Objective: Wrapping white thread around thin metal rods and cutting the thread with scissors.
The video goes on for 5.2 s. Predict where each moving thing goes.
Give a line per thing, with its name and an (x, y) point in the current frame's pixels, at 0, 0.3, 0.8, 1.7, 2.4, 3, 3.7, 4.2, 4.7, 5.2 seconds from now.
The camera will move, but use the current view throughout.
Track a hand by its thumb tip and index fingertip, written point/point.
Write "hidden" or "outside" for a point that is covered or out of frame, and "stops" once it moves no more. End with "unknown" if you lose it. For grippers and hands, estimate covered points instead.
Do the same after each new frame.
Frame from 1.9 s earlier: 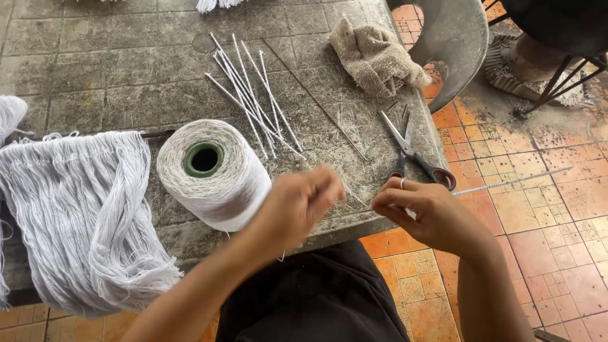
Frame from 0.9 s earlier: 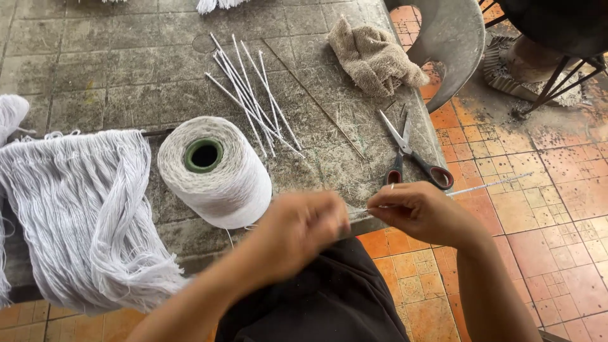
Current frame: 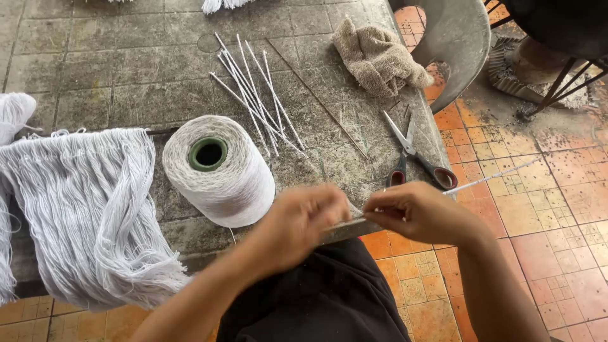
thin metal rod wrapped in white thread: (445, 193) (441, 194) (445, 195) (440, 201) (450, 194) (429, 203) (455, 204) (454, 200) (448, 206) (437, 210)
strand of white thread: (354, 210) (351, 214) (352, 201) (351, 202) (361, 236) (345, 221) (362, 226) (358, 228) (350, 229) (344, 223)
left hand: (341, 209)/(344, 224) (335, 205)/(338, 218) (332, 181)/(338, 193) (335, 192)/(346, 199) (345, 263)/(342, 269) (328, 212)/(333, 218) (352, 252)/(353, 266) (340, 239)/(344, 244) (342, 233)/(336, 237) (330, 215)/(332, 223)
right hand: (366, 222)/(367, 223) (368, 231)/(366, 234) (373, 221)/(352, 219) (369, 226)/(359, 229) (374, 225)/(375, 229) (368, 238)/(349, 236) (379, 208)/(365, 211) (380, 224)/(379, 228) (368, 236)/(371, 244) (363, 239)/(347, 242)

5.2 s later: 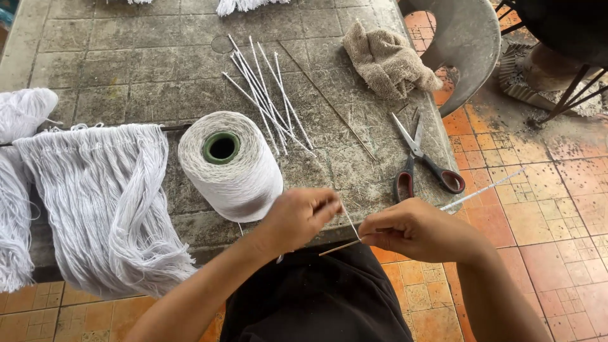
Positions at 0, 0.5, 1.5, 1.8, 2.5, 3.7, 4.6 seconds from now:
thin metal rod wrapped in white thread: (443, 209) (449, 209) (456, 203) (444, 205) (448, 201) (452, 213) (434, 210)
strand of white thread: (350, 219) (357, 219) (363, 230) (350, 200) (359, 227) (361, 227) (344, 210)
left hand: (337, 211)/(338, 220) (350, 218)/(347, 229) (355, 253)/(347, 263) (336, 188)/(339, 198) (354, 251)/(347, 256) (356, 228)/(355, 238) (334, 192)/(333, 204)
right hand: (368, 236)/(352, 239) (369, 230)/(367, 233) (377, 212)/(368, 218) (368, 220)/(357, 225) (369, 212)/(364, 212) (371, 218)/(359, 225) (361, 230)/(352, 233)

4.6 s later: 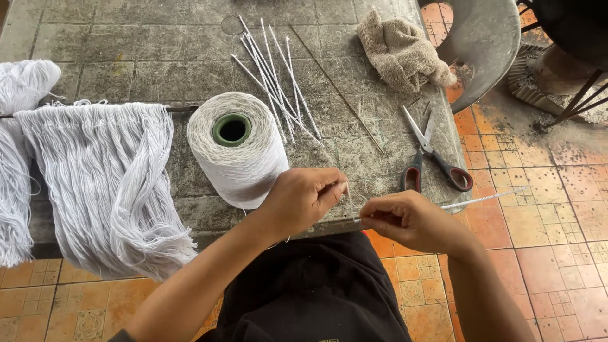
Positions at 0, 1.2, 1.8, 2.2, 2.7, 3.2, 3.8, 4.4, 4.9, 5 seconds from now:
thin metal rod wrapped in white thread: (444, 207) (475, 205) (466, 207) (468, 215) (468, 221) (459, 221) (466, 217) (451, 223) (450, 222) (467, 224)
strand of white thread: (351, 202) (359, 226) (367, 206) (355, 215) (365, 214) (369, 217) (370, 231) (358, 218) (360, 219) (369, 236)
left hand: (342, 183)/(341, 195) (355, 251)/(352, 265) (364, 199)/(353, 215) (350, 196)/(332, 207) (361, 195)/(348, 210) (360, 218)/(351, 223) (352, 246)/(358, 255) (350, 205)/(341, 216) (352, 207)/(349, 219) (358, 254)/(351, 267)
right hand: (367, 223)/(358, 226) (373, 209)/(366, 205) (364, 222)/(361, 229) (371, 229)/(364, 225) (369, 227)/(372, 225) (380, 224)/(369, 230) (389, 220)/(379, 228) (370, 242)/(378, 247) (374, 240)/(368, 241) (381, 226)/(381, 231)

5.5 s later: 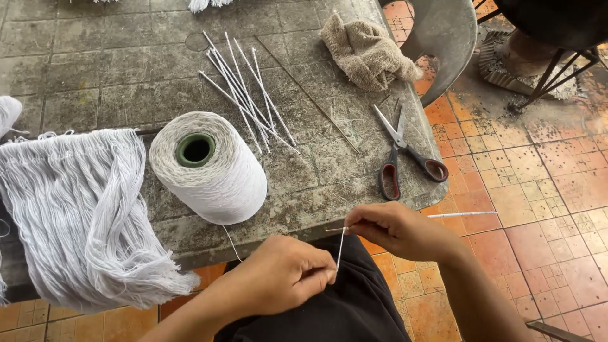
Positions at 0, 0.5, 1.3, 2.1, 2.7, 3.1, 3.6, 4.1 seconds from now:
thin metal rod wrapped in white thread: (429, 217) (429, 212) (439, 209) (413, 214) (410, 216) (420, 210) (431, 211) (428, 211)
strand of white thread: (340, 249) (341, 243) (350, 246) (326, 227) (328, 233) (340, 253) (337, 227) (335, 218)
left hand: (333, 269)/(324, 281) (328, 254)/(326, 263) (331, 276)/(319, 284) (324, 221)/(310, 238) (327, 216)/(321, 229) (340, 269)/(334, 285) (324, 225)/(329, 236) (321, 205)/(326, 221)
right hand: (356, 227)/(348, 235) (356, 232)/(352, 241) (365, 227)/(359, 225) (338, 233)/(330, 239) (340, 249)/(336, 251) (345, 237)/(342, 239) (357, 233)/(349, 240) (358, 234)/(347, 240)

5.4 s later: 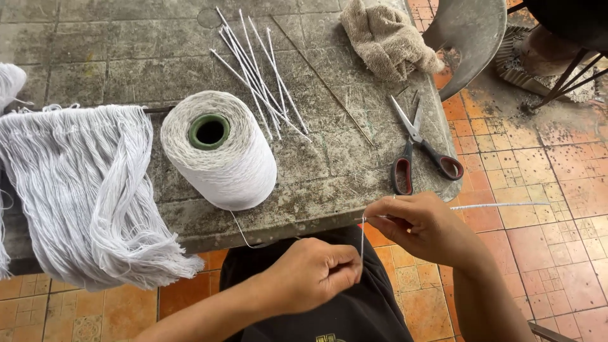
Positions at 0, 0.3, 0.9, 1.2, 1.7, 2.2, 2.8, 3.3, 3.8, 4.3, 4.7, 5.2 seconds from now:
thin metal rod wrapped in white thread: (454, 208) (445, 215) (445, 213) (435, 214) (442, 228) (440, 227) (431, 260) (423, 234) (350, 202) (347, 202) (404, 260) (388, 256)
strand of white thread: (362, 239) (351, 206) (352, 221) (343, 219) (356, 216) (355, 207) (334, 205) (334, 197) (343, 209) (342, 202) (353, 198) (348, 196)
left hand: (359, 270)/(354, 280) (342, 185)/(337, 203) (343, 222)/(345, 239) (335, 211)/(344, 214) (350, 237)/(352, 257) (352, 208)/(344, 214) (334, 212)/(337, 200) (323, 199)/(324, 206) (336, 214)/(338, 223) (338, 201)/(339, 203) (342, 211)/(338, 222) (336, 211)/(338, 225)
right hand: (373, 221)/(369, 220) (365, 224)/(361, 231) (368, 227)/(351, 227) (360, 227)/(346, 228) (360, 200)/(357, 206) (352, 212)/(357, 227) (344, 201)/(340, 196) (342, 202)/(339, 197) (355, 202)/(349, 210) (349, 207)/(346, 214) (364, 189)/(354, 195) (363, 196)/(344, 193)

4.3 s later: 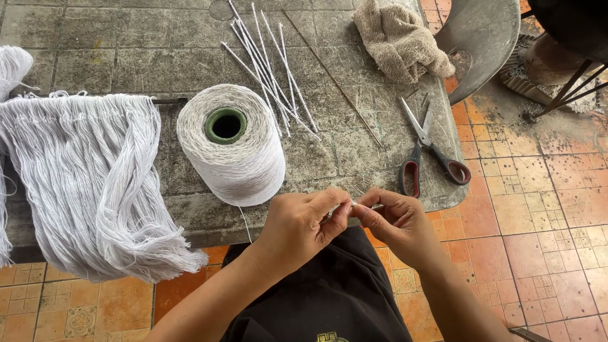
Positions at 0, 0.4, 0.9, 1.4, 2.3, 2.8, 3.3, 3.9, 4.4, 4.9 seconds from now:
thin metal rod wrapped in white thread: (354, 203) (411, 264) (395, 259) (410, 223) (468, 198) (470, 182) (459, 194) (473, 199) (510, 263) (507, 254)
scissors with black and red handles: (424, 139) (424, 139) (424, 139) (424, 139) (415, 170) (427, 251) (442, 221) (430, 217) (417, 212) (416, 210)
strand of white thread: (351, 203) (362, 200) (358, 198) (399, 206) (428, 212) (424, 211) (421, 213) (410, 195) stops
left hand: (349, 202)/(349, 205) (351, 212)/(347, 223) (347, 212)/(349, 227) (387, 178)/(388, 193) (382, 176)/(388, 152) (419, 300)/(424, 276) (429, 264)/(444, 241) (423, 257)/(416, 211) (396, 236)/(400, 215) (399, 240)/(397, 202)
right hand: (357, 208)/(353, 216) (372, 191)/(362, 197) (371, 198)/(352, 195) (421, 230)/(412, 227) (471, 205)/(469, 197) (474, 188)/(474, 187) (464, 200)/(456, 199) (461, 197)/(456, 198) (455, 199)/(457, 201) (447, 199)/(450, 202)

